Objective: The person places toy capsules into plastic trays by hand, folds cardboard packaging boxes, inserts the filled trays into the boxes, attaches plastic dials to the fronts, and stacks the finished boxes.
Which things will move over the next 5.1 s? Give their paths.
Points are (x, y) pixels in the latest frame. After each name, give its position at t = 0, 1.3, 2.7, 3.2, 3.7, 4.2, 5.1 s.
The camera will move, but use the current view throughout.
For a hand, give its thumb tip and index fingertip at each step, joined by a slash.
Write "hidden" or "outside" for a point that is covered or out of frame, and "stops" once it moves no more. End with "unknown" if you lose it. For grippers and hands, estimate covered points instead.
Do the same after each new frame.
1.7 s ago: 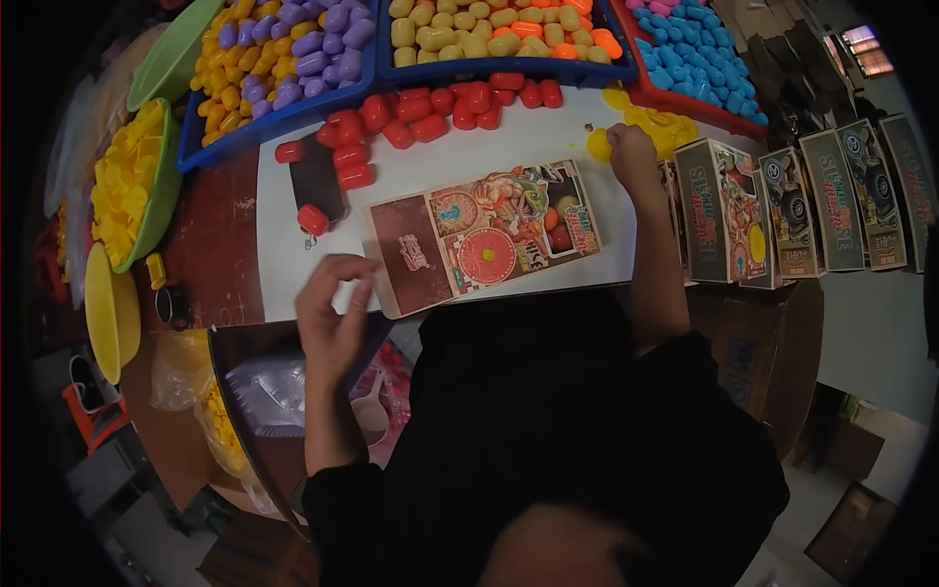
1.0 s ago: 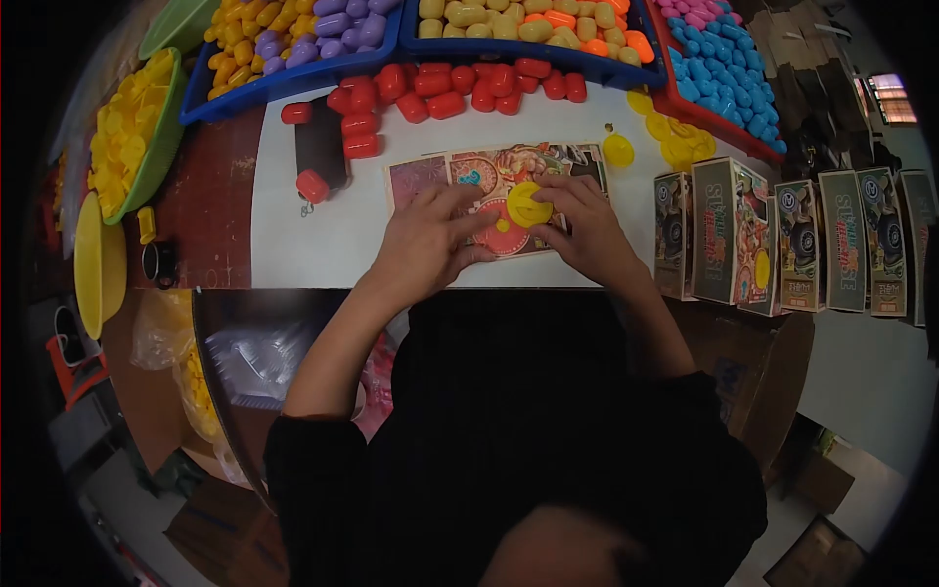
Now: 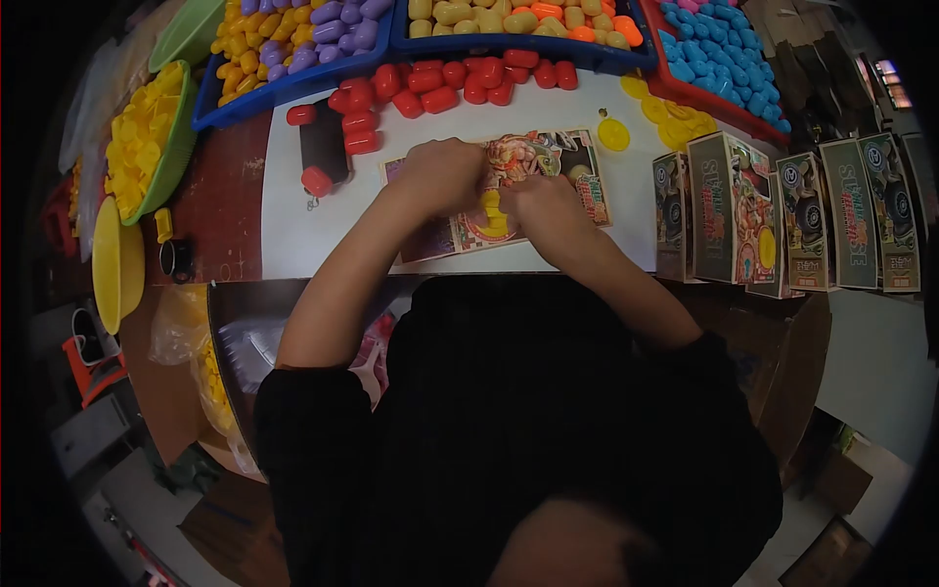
printed cardboard toy box: (511, 191) (607, 166) (789, 190) (776, 196) (779, 217) stops
yellow plastic dial: (493, 214) hidden (802, 105) (780, 148) (791, 169) stops
clear plastic tray: hidden hidden hidden hidden hidden (283, 293) (500, 193)
left hand: (469, 220)/(465, 193) (551, 138)/(541, 83) (283, 313)/(231, 298) (295, 382)/(273, 373) (297, 384)/(291, 388) (251, 368)/(271, 370) (189, 188)/(171, 197)
right hand: (515, 214)/(516, 203) (666, 191)/(678, 147) (790, 286)/(820, 270) (758, 239)/(764, 212) (760, 226)/(771, 202) (457, 356)/(425, 329) (503, 270)/(491, 241)

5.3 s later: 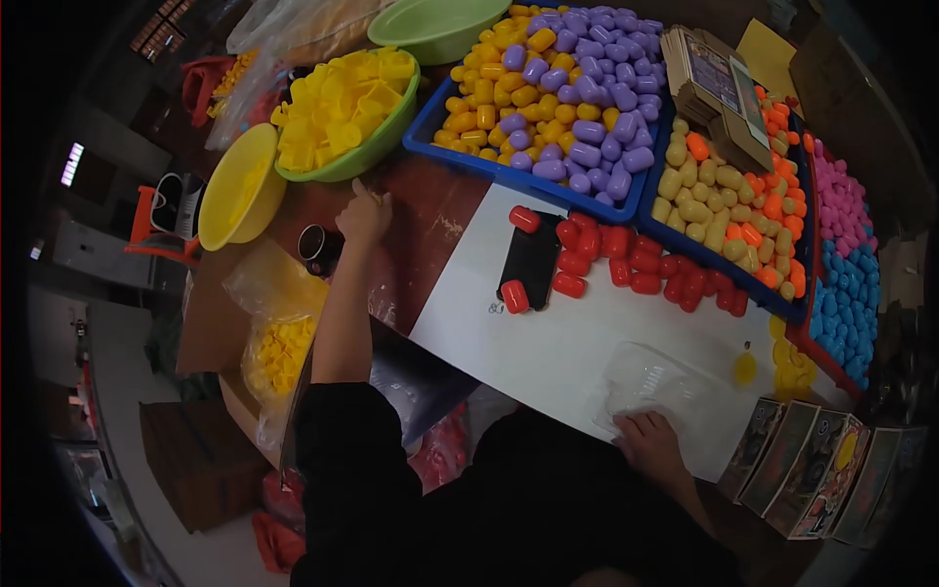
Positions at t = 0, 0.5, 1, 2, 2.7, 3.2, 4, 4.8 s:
clear plastic tray: (653, 393) (634, 379) (646, 380) (617, 364) (613, 366) (635, 348) (632, 357) (626, 358)
yellow plastic cup piece: (356, 199) (482, 246) (577, 408) (581, 370) (582, 372) (591, 365) (582, 357) (582, 357)
yellow toy capsule: hidden hidden hidden hidden hidden hidden (471, 112) (467, 193)
left hand: (383, 196)/(357, 190) (478, 232)/(485, 221) (593, 401)/(598, 383) (595, 367)/(599, 362) (589, 369)/(598, 363) (606, 360)/(609, 352) (486, 120)/(468, 94) (526, 168)/(526, 157)
right hand: (616, 443)/(617, 421) (620, 429)/(630, 415) (571, 378)/(580, 348) (820, 230)/(826, 212) (838, 254)/(838, 258) (632, 392)/(626, 371) (629, 422)/(632, 369) (735, 245)/(744, 231)

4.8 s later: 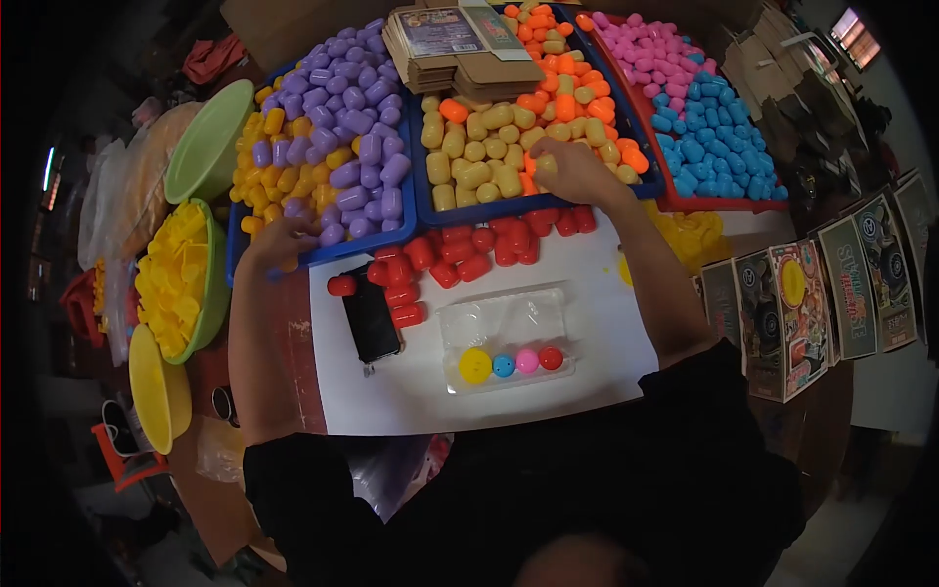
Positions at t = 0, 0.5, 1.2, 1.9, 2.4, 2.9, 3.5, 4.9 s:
clear plastic tray: (506, 338) (506, 338) (506, 338) (477, 362) (462, 389) stops
purple toy capsule: hidden (297, 316) (479, 351) stops
yellow toy capsule: (280, 301) (307, 358) (464, 325) (470, 336) (473, 343) stops
tan toy capsule: (546, 166) (553, 236) (559, 347) (507, 352) stops
printed cardboard toy box: (462, 37) (462, 37) (462, 37) (462, 37) (452, 29) (571, 167) (658, 404) (664, 430)
left hand: (315, 244)/(313, 233) (275, 328)/(291, 306) (466, 311)/(471, 302) (477, 344)/(463, 336) (457, 332)/(437, 315) (589, 318)/(496, 188) (602, 397)/(611, 342) (653, 424)/(640, 386)
right hand: (531, 176)/(538, 155) (536, 112)/(525, 88) (562, 364)/(557, 336) (548, 390)/(535, 333) (503, 54)/(526, 47) (644, 225)/(670, 184) (719, 322)/(736, 276) (655, 442)/(676, 360)

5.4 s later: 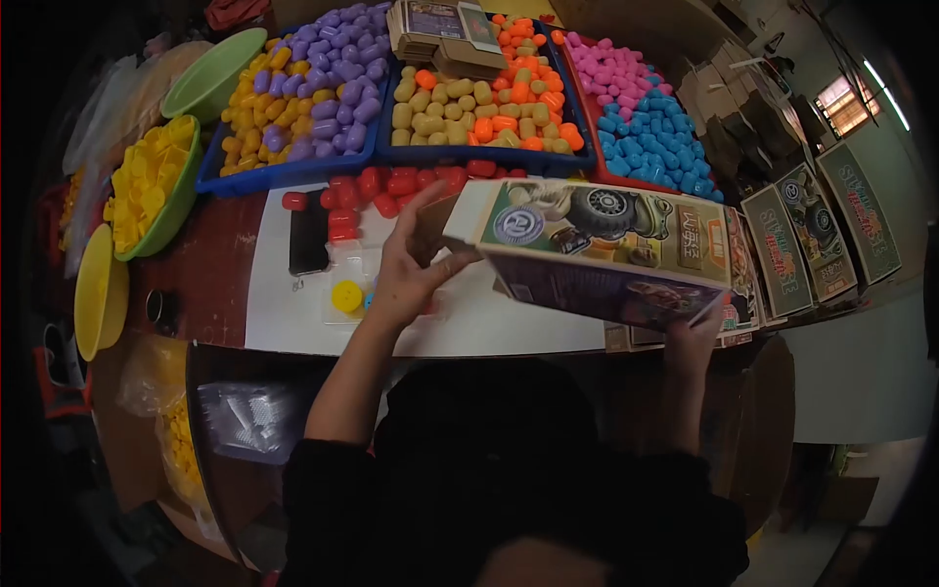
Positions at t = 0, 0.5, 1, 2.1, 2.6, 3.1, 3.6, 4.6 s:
yellow plastic dial: (559, 231) (559, 231) (559, 231) (559, 231) (559, 231) (559, 231) (559, 231) (480, 268)
clear plastic tray: (359, 286) (359, 286) (400, 286) (373, 303) hidden hidden hidden hidden
yellow plastic cup piece: (346, 296) (346, 296) hidden (366, 318) hidden hidden hidden hidden
blue toy capsule: (370, 301) (370, 301) (381, 300) (394, 320) hidden hidden hidden hidden
printed cardboard toy box: (594, 249) (527, 284) (513, 278) (455, 284) (449, 300) (451, 302) (449, 303) (455, 284)
left hand: (477, 266)/(435, 180) (456, 330)/(481, 320) (379, 327)/(404, 231) (352, 320)/(358, 322) (399, 290)/(423, 300) (412, 282)/(431, 291) (300, 296)/(303, 288) (446, 334)/(440, 275)
right hand: (665, 322)/(696, 258) (500, 342)/(511, 291) (481, 296)/(474, 289) (411, 318)/(408, 304) (454, 346)/(445, 292) (456, 347)/(447, 300) (563, 217)/(564, 207) (486, 291)/(490, 262)

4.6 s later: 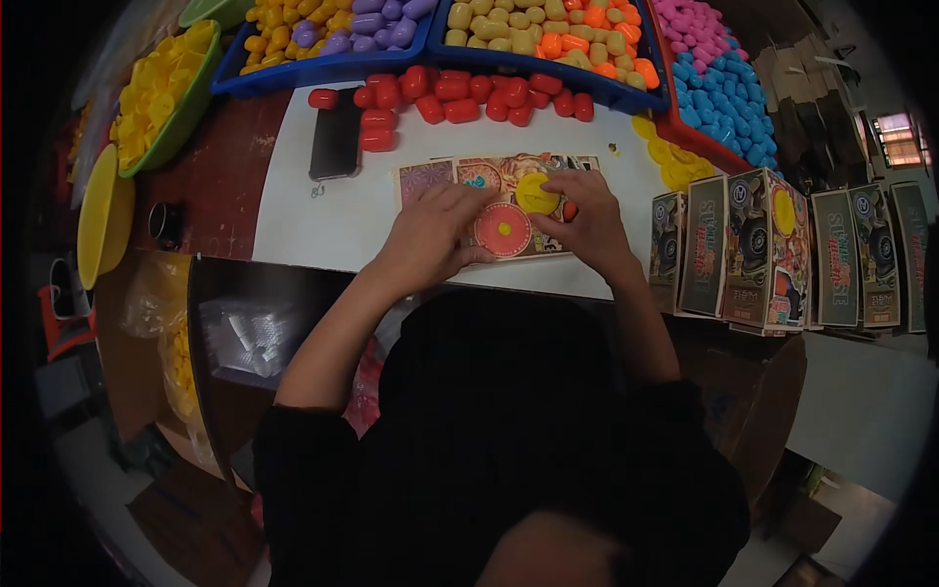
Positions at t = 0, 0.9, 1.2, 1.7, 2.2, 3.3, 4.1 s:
yellow plastic dial: (537, 192) (498, 234) (847, 292) stops
yellow plastic cup piece: hidden hidden hidden (661, 247) (671, 208) hidden hidden
printed cardboard toy box: (506, 205) (517, 217) (519, 218) (633, 208) (676, 200) (671, 208) (639, 207)
left hand: (488, 262)/(491, 193) (484, 242)/(474, 217) (462, 185)/(443, 136) (565, 107)/(551, 70) (631, 169)/(638, 123) (659, 226)/(675, 149) (638, 240)/(672, 175)
right hand: (539, 219)/(549, 188) (524, 246)/(516, 223) (553, 220)/(542, 201) (695, 229)/(704, 210) (681, 216)/(731, 184) (645, 255)/(694, 175) (639, 258)/(678, 181)

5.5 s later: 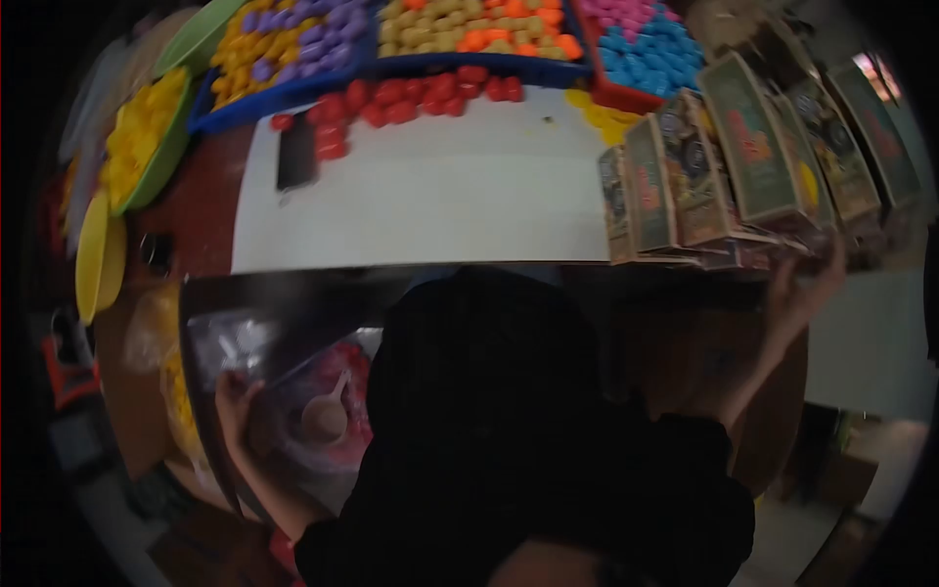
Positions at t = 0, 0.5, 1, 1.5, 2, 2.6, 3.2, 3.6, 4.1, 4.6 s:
clear plastic tray: hidden hidden (219, 361) (377, 227) (437, 190) (442, 196) (419, 187) (422, 195) (408, 176) (405, 178)
yellow plastic cup piece: hidden hidden hidden hidden hidden (132, 148) (382, 205) (393, 216) (372, 198) (369, 196)
left hand: (257, 385)/(239, 379) (258, 378)/(243, 383) (246, 383)/(244, 386) (320, 288)/(337, 289) (160, 146)/(149, 123) (125, 140)/(130, 140) (405, 220)/(417, 200) (377, 218)/(387, 204) (360, 206)/(367, 195) (362, 203)/(369, 193)
right hand: (802, 248)/(834, 231) (731, 282)/(749, 272) (613, 301)/(607, 304) (419, 284)/(395, 254) (451, 243)/(433, 229) (452, 247)/(443, 234) (412, 198)/(406, 182) (378, 113)/(376, 99) outside/(626, 2) (609, 30)/(603, 31)

